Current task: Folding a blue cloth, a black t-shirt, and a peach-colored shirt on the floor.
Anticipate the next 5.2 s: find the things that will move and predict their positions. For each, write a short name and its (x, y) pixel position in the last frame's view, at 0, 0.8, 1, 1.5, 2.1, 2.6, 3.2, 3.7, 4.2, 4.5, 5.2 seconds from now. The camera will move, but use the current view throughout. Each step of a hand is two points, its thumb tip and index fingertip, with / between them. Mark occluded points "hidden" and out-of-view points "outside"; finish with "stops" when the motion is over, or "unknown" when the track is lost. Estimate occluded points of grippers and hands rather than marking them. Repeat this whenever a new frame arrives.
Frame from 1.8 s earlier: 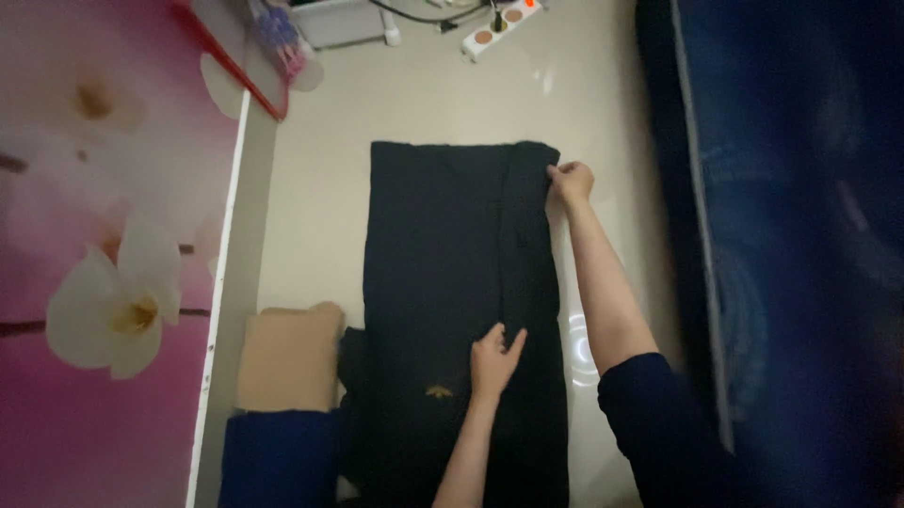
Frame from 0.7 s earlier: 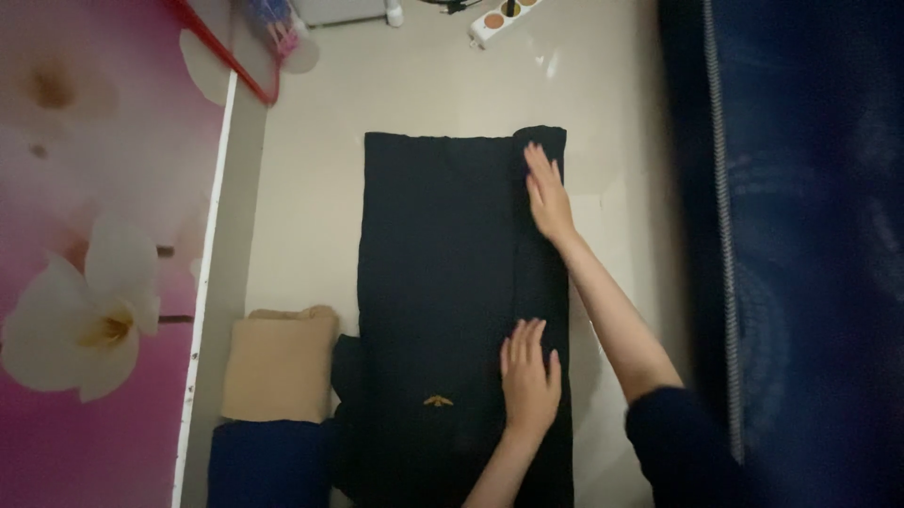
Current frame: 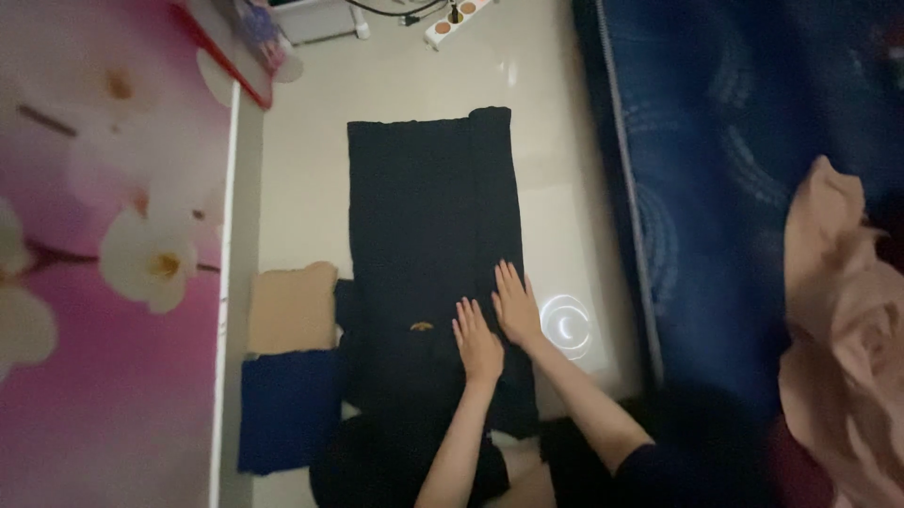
black t-shirt: (435, 279) (433, 276) (444, 280) (459, 279) (455, 277) (466, 287) (469, 294) (475, 263) (475, 259) (482, 263) (480, 265)
left hand: (489, 331)/(470, 301) (478, 348)/(461, 323) (404, 328)/(375, 310) (377, 327)/(369, 333) (394, 333)/(385, 338) (406, 376)/(398, 351) (403, 367)/(388, 358) (462, 291)/(444, 258) (464, 281)/(437, 247) (464, 283)/(438, 250) (475, 278)/(457, 246)
right hand: (492, 294)/(496, 265) (494, 375)/(491, 342) (493, 372)/(491, 340) (421, 355)/(407, 342) (378, 287)/(395, 298) (469, 328)/(473, 314) (467, 368)/(488, 365) (403, 176)/(414, 170) (421, 149)/(421, 149) (422, 138)/(430, 133) (437, 145)/(447, 127)

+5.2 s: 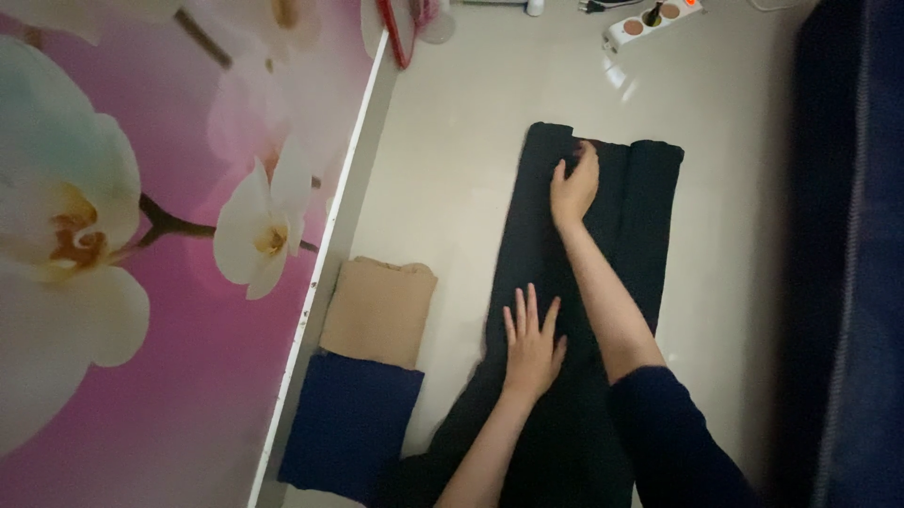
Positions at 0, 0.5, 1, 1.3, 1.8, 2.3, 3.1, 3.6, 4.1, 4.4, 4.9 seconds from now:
black t-shirt: (571, 322) (567, 319) (548, 300) (548, 310) (535, 326) (526, 338) (527, 333) (531, 329) (513, 312) (516, 319) (559, 320)
left hand: (564, 340)/(555, 296) (564, 342)/(539, 300) (566, 359)/(563, 319) (569, 402)/(571, 357) (454, 315)/(442, 304) (451, 307)/(447, 305) (591, 435)/(570, 417) (575, 456)/(555, 443) (459, 416)/(451, 416) (481, 439)/(461, 442) (440, 323)/(428, 316)
right hand: (561, 166)/(580, 150) (509, 187)/(532, 157) (593, 325)/(625, 301) (580, 386)/(603, 361) (476, 440)/(462, 412) (424, 452)/(410, 439) (614, 280)/(617, 269) (625, 193)/(637, 196) (504, 172)/(518, 160) (513, 234)/(508, 209) (637, 275)/(643, 255)

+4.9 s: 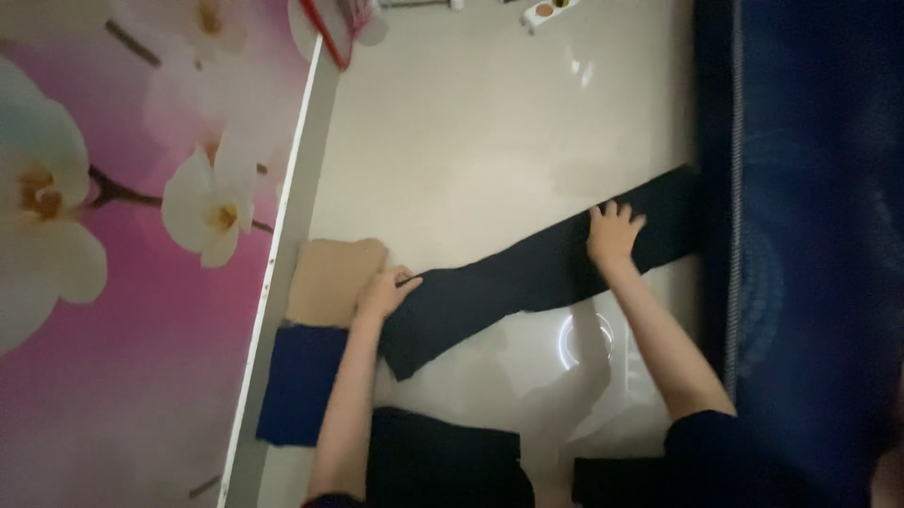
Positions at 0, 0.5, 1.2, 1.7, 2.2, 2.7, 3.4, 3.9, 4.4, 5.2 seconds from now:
black t-shirt: (530, 272) (533, 262) (528, 269) (517, 278) (520, 277) (518, 281) (533, 278) (525, 280) (519, 280) (523, 302)
left hand: (420, 280)/(411, 277) (398, 266)/(391, 257) (438, 351)/(439, 302) (451, 327)/(427, 293) (456, 315)/(423, 292) (464, 299)/(444, 272) (511, 336)/(498, 284) (480, 333)/(488, 283) (483, 341)/(468, 308) (487, 343)/(505, 297)
right hand: (600, 228)/(604, 210) (587, 225)/(583, 224) (591, 237)/(590, 209) (572, 234)/(565, 211) (619, 203)/(621, 201) (552, 265)/(544, 237) (518, 347)/(507, 287) (535, 296)/(532, 259) (569, 288)/(560, 265) (601, 323)/(582, 309)

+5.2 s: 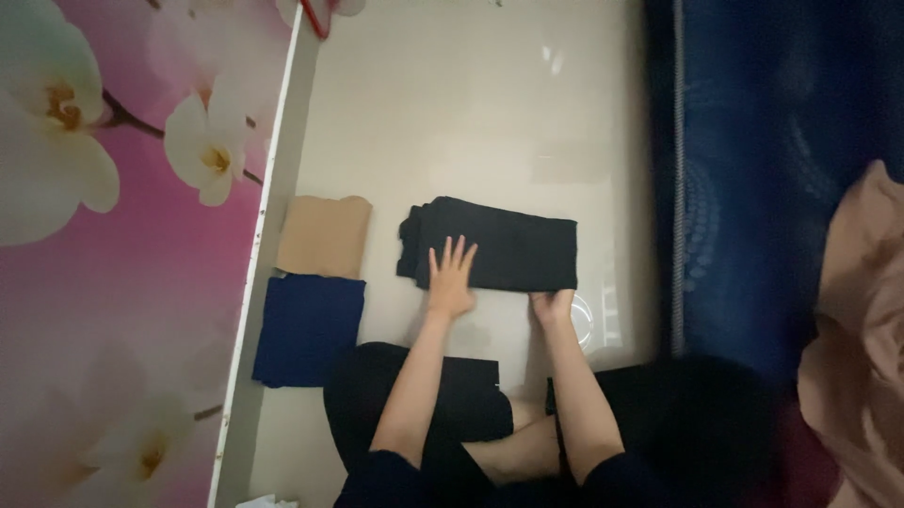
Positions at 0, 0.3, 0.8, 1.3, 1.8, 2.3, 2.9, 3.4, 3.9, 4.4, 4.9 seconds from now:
black t-shirt: (494, 248) (506, 249) (457, 237) (459, 235) (459, 247) (448, 258) (285, 336) (264, 355) (272, 349) (307, 320) (307, 320)
left hand: (463, 285)/(477, 240) (486, 269)/(485, 242) (476, 265)/(461, 251) (439, 260)/(442, 267) (459, 256)/(436, 237) (452, 281)/(403, 296) (272, 358)/(282, 356) (269, 370)/(217, 406) (321, 332)/(270, 338) (299, 355)/(253, 362) (350, 318)/(296, 294)
right hand: (568, 265)/(551, 255) (573, 260)/(557, 246) (432, 270)/(421, 243) (426, 271)/(423, 242) (446, 254)/(435, 229) (456, 240)/(476, 223) (285, 297)/(291, 273) (272, 318)/(258, 301) (279, 329)/(259, 315) (310, 318)/(287, 296) (384, 323)/(368, 280)

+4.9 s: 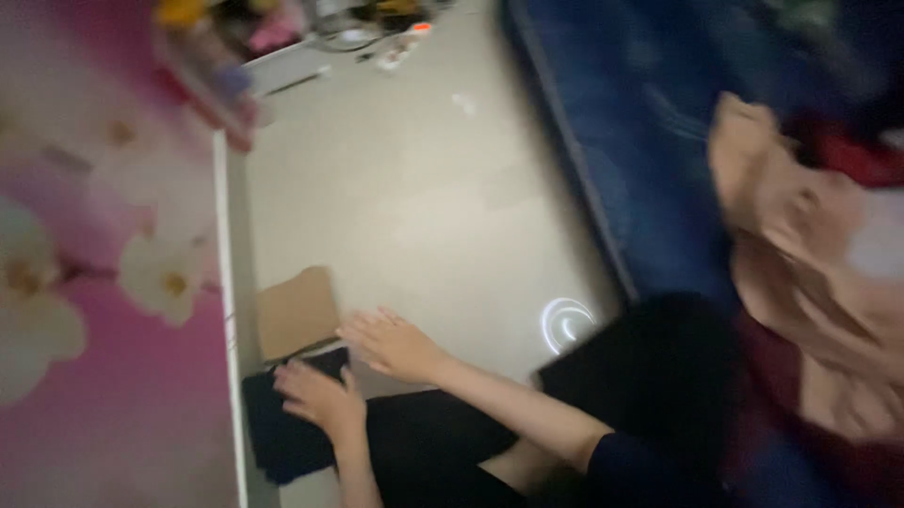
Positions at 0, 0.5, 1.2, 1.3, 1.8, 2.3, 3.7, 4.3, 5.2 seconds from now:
peach button-up shirt: (805, 268) (805, 268) (794, 253) (797, 253) (748, 254) (552, 266) (508, 341) (505, 349) (444, 223)
left hand: (343, 373)/(284, 369) (587, 279)/(566, 230) (758, 276)/(779, 260) (754, 271)/(764, 255) (724, 251)/(699, 209) (411, 251)/(413, 255) (403, 327)/(375, 315) (394, 288)/(385, 283) (308, 297)/(204, 280)
right hand: (370, 364)/(342, 330) (582, 289)/(592, 240) (836, 306)/(842, 299) (847, 300)/(851, 295) (830, 247)/(836, 237) (760, 209)/(750, 199) (557, 318)/(551, 283) (545, 202)/(558, 192) (594, 257)/(587, 251)

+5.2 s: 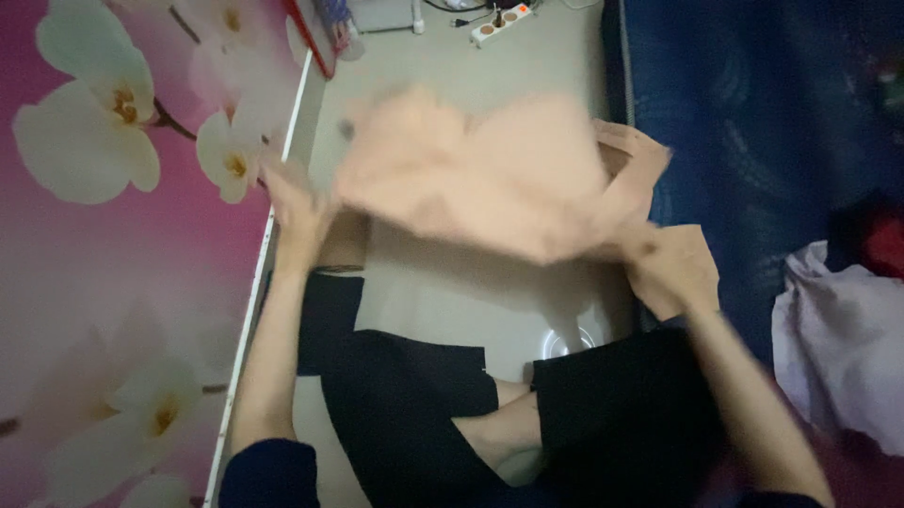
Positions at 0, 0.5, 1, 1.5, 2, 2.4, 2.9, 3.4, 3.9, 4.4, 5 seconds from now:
peach button-up shirt: (494, 183) (496, 232) (494, 223) (480, 251) (471, 258) (471, 263) (472, 265) (466, 265) (463, 268) (469, 266) (471, 264)
left hand: (352, 197)/(271, 150) (451, 238)/(442, 224) (466, 234)/(459, 215) (432, 294)/(429, 294) (455, 299)/(454, 282) (450, 297)/(444, 294) (461, 296)/(459, 293) (458, 297)/(461, 296) (454, 295)/(459, 298) (456, 294)/(459, 292) (457, 275)/(460, 273)
right hand: (629, 250)/(624, 244) (546, 264)/(550, 256) (540, 253)/(548, 235) (528, 245)/(530, 238) (496, 291)/(484, 282) (470, 292)/(474, 288) (467, 293)/(469, 292) (461, 297)/(461, 290) (455, 302)/(460, 294) (457, 303)/(459, 292) (460, 279)/(463, 270)

